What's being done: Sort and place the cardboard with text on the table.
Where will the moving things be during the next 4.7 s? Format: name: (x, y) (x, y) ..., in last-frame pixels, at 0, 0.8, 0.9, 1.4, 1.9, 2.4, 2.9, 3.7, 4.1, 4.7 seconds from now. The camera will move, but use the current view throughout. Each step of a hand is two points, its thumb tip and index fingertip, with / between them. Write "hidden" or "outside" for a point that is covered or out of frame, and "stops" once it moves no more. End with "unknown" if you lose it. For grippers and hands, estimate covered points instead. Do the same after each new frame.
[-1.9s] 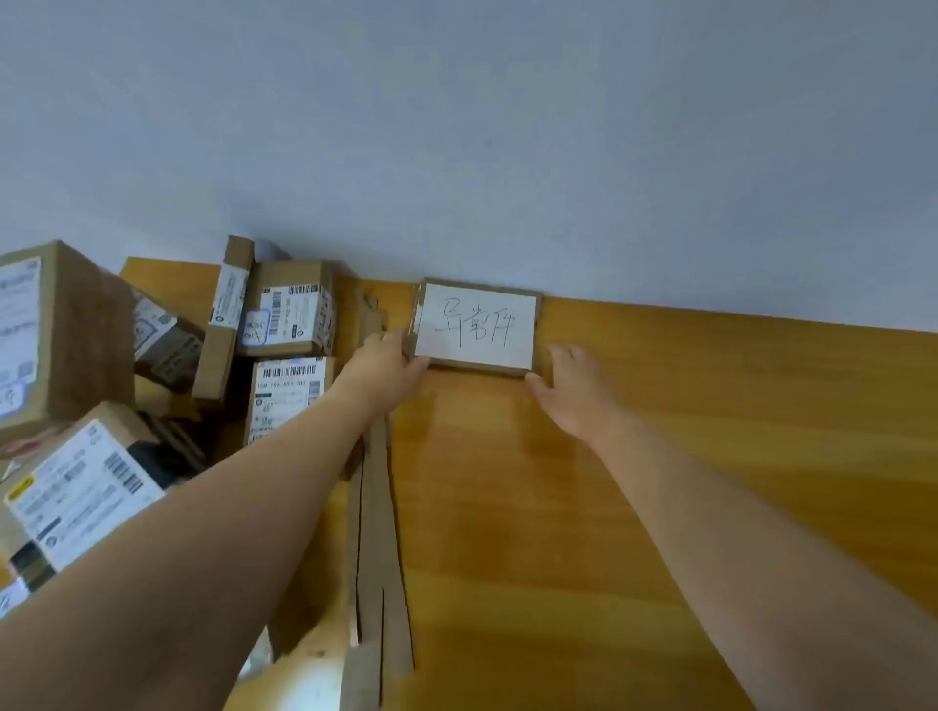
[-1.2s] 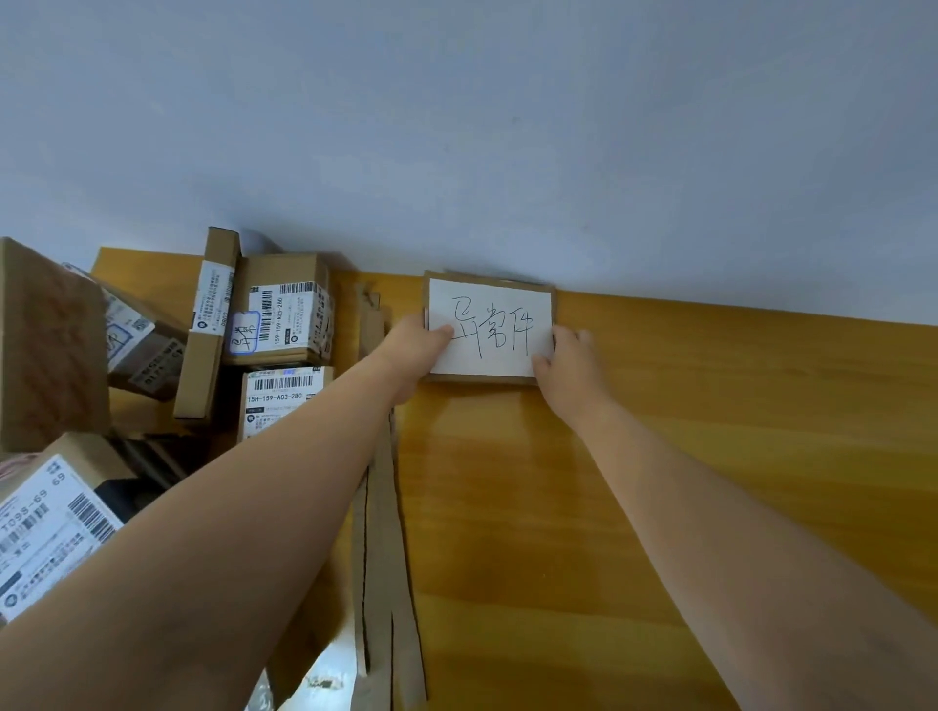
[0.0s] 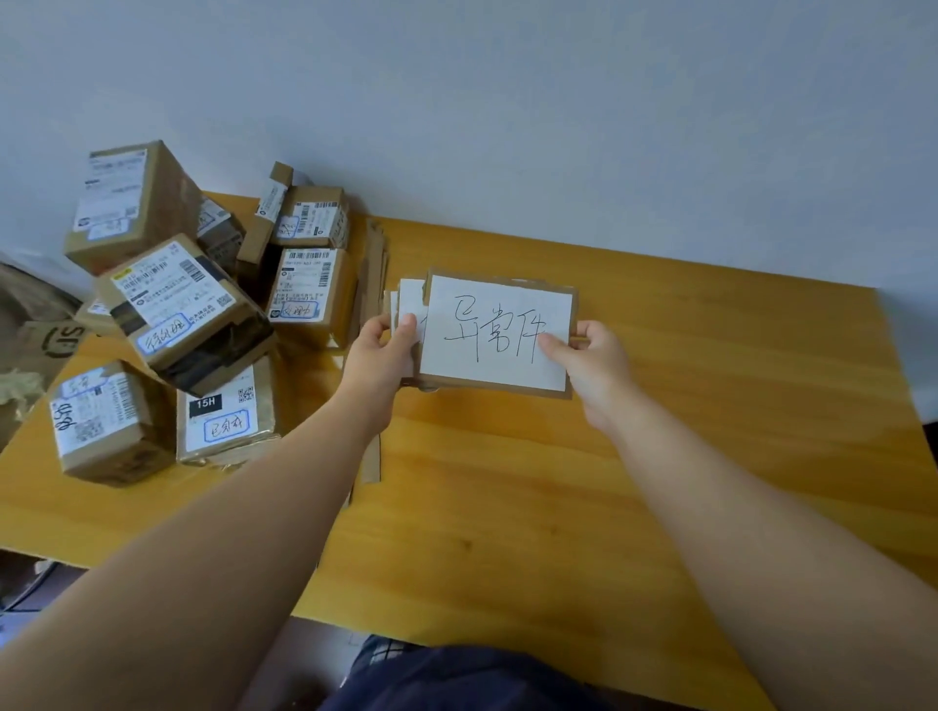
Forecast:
cardboard sign reading 异常件: (498, 334) (489, 238) (484, 234) (461, 262) (459, 259) (457, 254) stops
cardboard sign reading 待处理: hidden (416, 327) (422, 327) (429, 310) (436, 305) (441, 301) (489, 266) (575, 277) (583, 279) (571, 268)
cardboard sign reading 处理中: hidden hidden hidden hidden hidden hidden hidden (524, 326) (500, 342) (528, 317)
left hand: (410, 312)/(402, 315) (369, 298)/(357, 297) (377, 297)/(365, 296) (387, 284)/(381, 286) (396, 283)/(391, 286) (397, 277)/(393, 283) (441, 255)/(435, 267) (478, 293)/(477, 297) (449, 320)/(445, 325) (481, 298)/(478, 302)
right hand: (538, 335)/(553, 330) (506, 257)/(515, 251) (504, 256)/(508, 252) (477, 269)/(483, 277) (475, 262)/(493, 273) (491, 247)/(517, 243) (532, 281)/(554, 277) (615, 298)/(616, 307) (613, 293)/(617, 295) (591, 281)/(607, 294)

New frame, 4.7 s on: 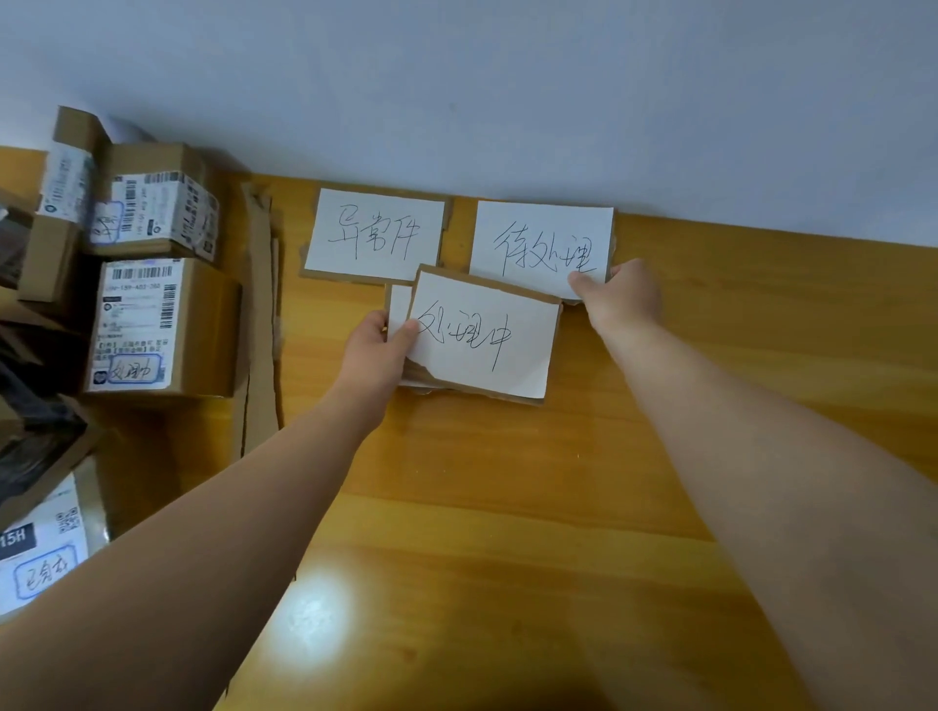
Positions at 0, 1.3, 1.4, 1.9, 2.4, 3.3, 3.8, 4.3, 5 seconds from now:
cardboard sign reading 处理中: (481, 334) (501, 337) (513, 341) (667, 341) (800, 306) (706, 271) stops
cardboard sign reading 已完成: hidden hidden hidden (557, 399) (620, 400) (621, 342) (626, 334) (698, 331) (881, 357)
left hand: (410, 316)/(410, 315) (417, 332)/(418, 323) (424, 339)/(427, 330) (509, 375)/(510, 370) (582, 386)/(561, 380) (582, 312)/(574, 316) (591, 307)/(580, 308) (654, 336)/(662, 332) (854, 349)/(839, 345)
right hand: (569, 270)/(592, 281) (562, 340)/(573, 359) (572, 362)/(585, 371) (730, 378)/(721, 377) (847, 329)/(839, 341) (739, 295)/(766, 300) (741, 286)/(778, 288) (830, 303)/(817, 296) (894, 441)/(916, 406)

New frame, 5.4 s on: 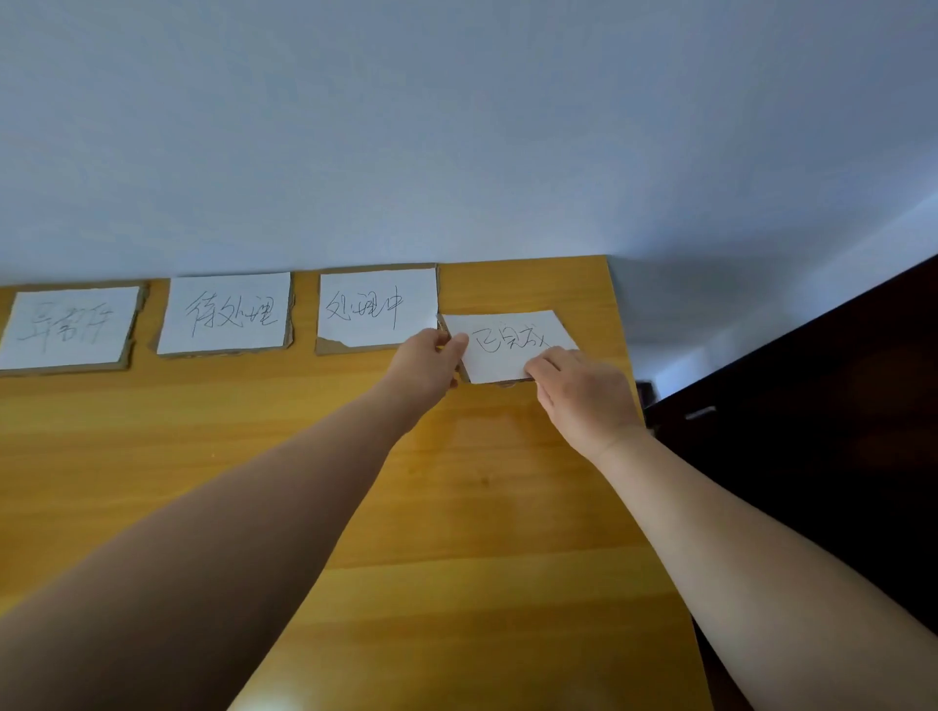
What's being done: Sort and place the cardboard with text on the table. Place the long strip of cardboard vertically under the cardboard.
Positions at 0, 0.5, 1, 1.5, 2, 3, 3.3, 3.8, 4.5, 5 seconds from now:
cardboard sign reading 已完成: (510, 346) (536, 301) (535, 293) stops
left hand: (460, 331)/(456, 341) (435, 342)/(435, 332) (421, 343)/(422, 335) (360, 354)/(363, 335) outside outside outside outside outside outside
right hand: (558, 395)/(535, 380) (532, 339)/(533, 309) (522, 346)/(528, 301) (502, 366)/(505, 324) (187, 460)/(220, 407) outside outside/(0, 557) outside/(6, 526) outside/(4, 566) outside

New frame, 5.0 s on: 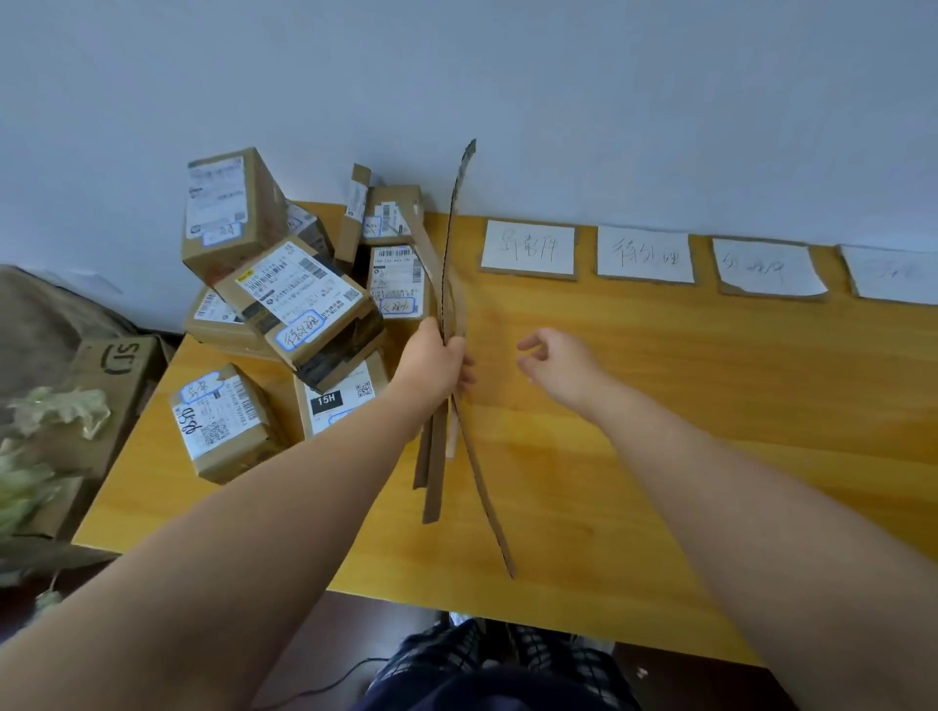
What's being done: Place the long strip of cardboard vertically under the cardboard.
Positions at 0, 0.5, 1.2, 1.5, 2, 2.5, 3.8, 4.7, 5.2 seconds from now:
narrow cardboard strip: (454, 396) (477, 302) (543, 318) (481, 342) (458, 390) (450, 391) (467, 381) stops
long cardboard strip: (447, 374) (440, 340) (391, 367) (381, 336) (399, 338) (404, 337) (546, 353) (609, 385) (589, 415)
cardboard strip with torn end: (441, 367) (427, 349) (401, 342) (388, 321) (406, 313) (406, 313) (532, 361) (511, 328) (499, 318)
short cardboard strip: (437, 367) (424, 349) (399, 342) (388, 321) (406, 313) (405, 314) (528, 361) (509, 322) (499, 311)
left hand: (454, 336)/(456, 336) (471, 301)/(467, 316) (429, 302)/(416, 301) (407, 288)/(394, 253) (418, 303)/(420, 283) (414, 294)/(406, 273) (550, 296)/(566, 317) (522, 306)/(518, 284) (507, 300)/(514, 289)
right hand: (517, 352)/(516, 350) (512, 263)/(503, 272) (548, 293)/(538, 294) (493, 323)/(486, 319) (470, 365)/(465, 358) (466, 356)/(468, 349) (568, 296)/(569, 302) (621, 346)/(611, 346) (594, 363)/(593, 354)

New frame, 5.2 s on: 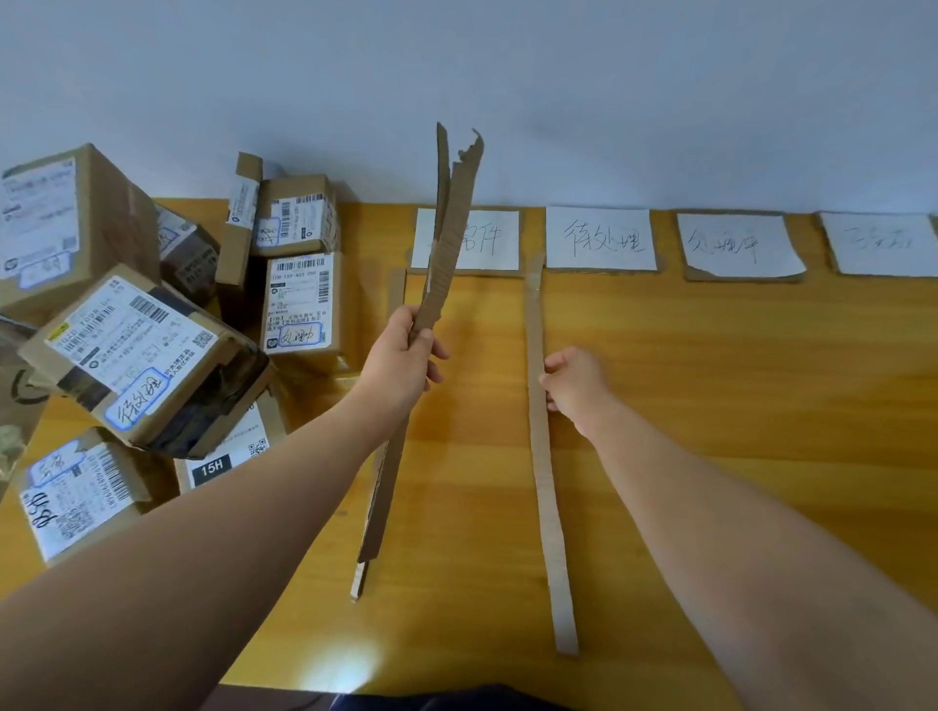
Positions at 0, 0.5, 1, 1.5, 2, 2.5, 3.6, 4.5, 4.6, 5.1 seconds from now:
cardboard strip with torn end: (416, 349) (423, 347) (454, 360) (661, 380) (812, 387) (733, 413) (697, 434) stops
short cardboard strip: (416, 340) (423, 340) (456, 351) (650, 360) (756, 369) (648, 373) (649, 385) outside outside (896, 435)
left hand: (426, 324)/(435, 308) (429, 324)/(441, 314) (461, 310)/(482, 313) (663, 355)/(642, 363) (749, 355)/(752, 366) (647, 358)/(649, 370) (643, 358)/(655, 364) (935, 378)/(917, 383) (915, 371)/(904, 377) (837, 360)/(838, 365)
right hand: (544, 376)/(544, 364) (536, 370)/(543, 358) (544, 330)/(542, 332) (682, 323)/(686, 316) (808, 347)/(817, 341) (730, 364)/(732, 364) (701, 380)/(705, 372) outside outside/(933, 387) (893, 386)/(879, 388)

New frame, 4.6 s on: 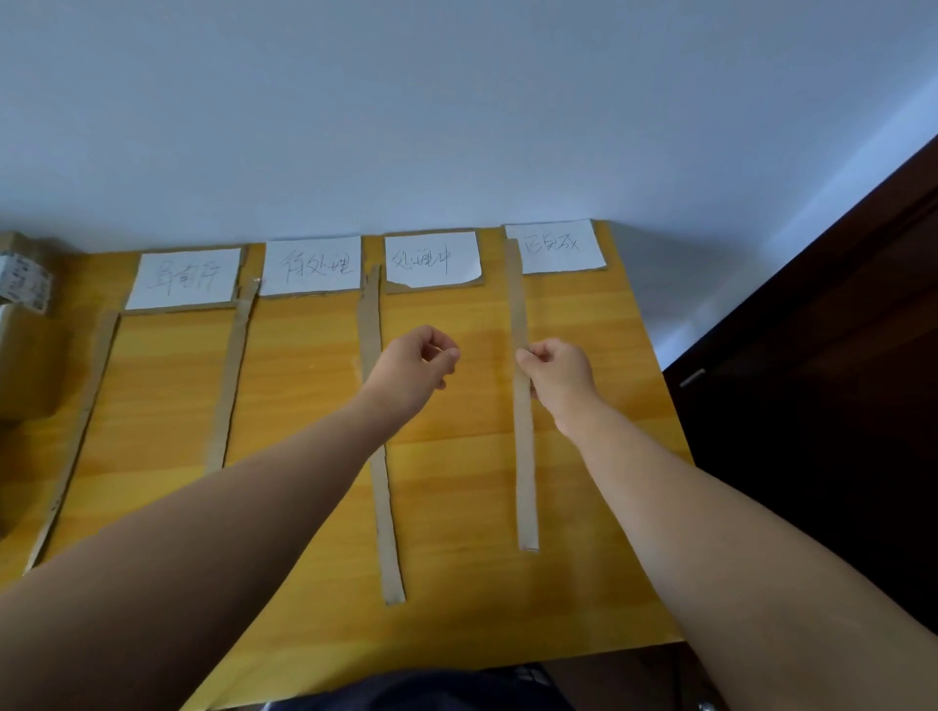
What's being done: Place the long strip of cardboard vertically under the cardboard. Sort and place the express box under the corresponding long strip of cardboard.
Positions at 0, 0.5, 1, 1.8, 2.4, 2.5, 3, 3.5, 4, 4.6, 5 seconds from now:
short cardboard strip: (523, 388) (530, 404) (526, 409) (506, 386) stops
express box with black tape and yellow-marked label: outside outside outside outside outside outside outside outside outside (187, 342) (289, 356)
left hand: (454, 348)/(455, 354) (434, 347)/(439, 351) (420, 357)/(420, 357) (374, 399)/(354, 345) (32, 363)/(30, 321) outside outside outside outside outside (61, 353)/(80, 334)
right hand: (520, 350)/(517, 359) (524, 363)/(524, 366) (525, 372)/(533, 373) (485, 354)/(496, 350) (211, 331)/(218, 338) (146, 337)/(152, 346) outside outside outside (39, 352)/(138, 361) (205, 353)/(271, 364)

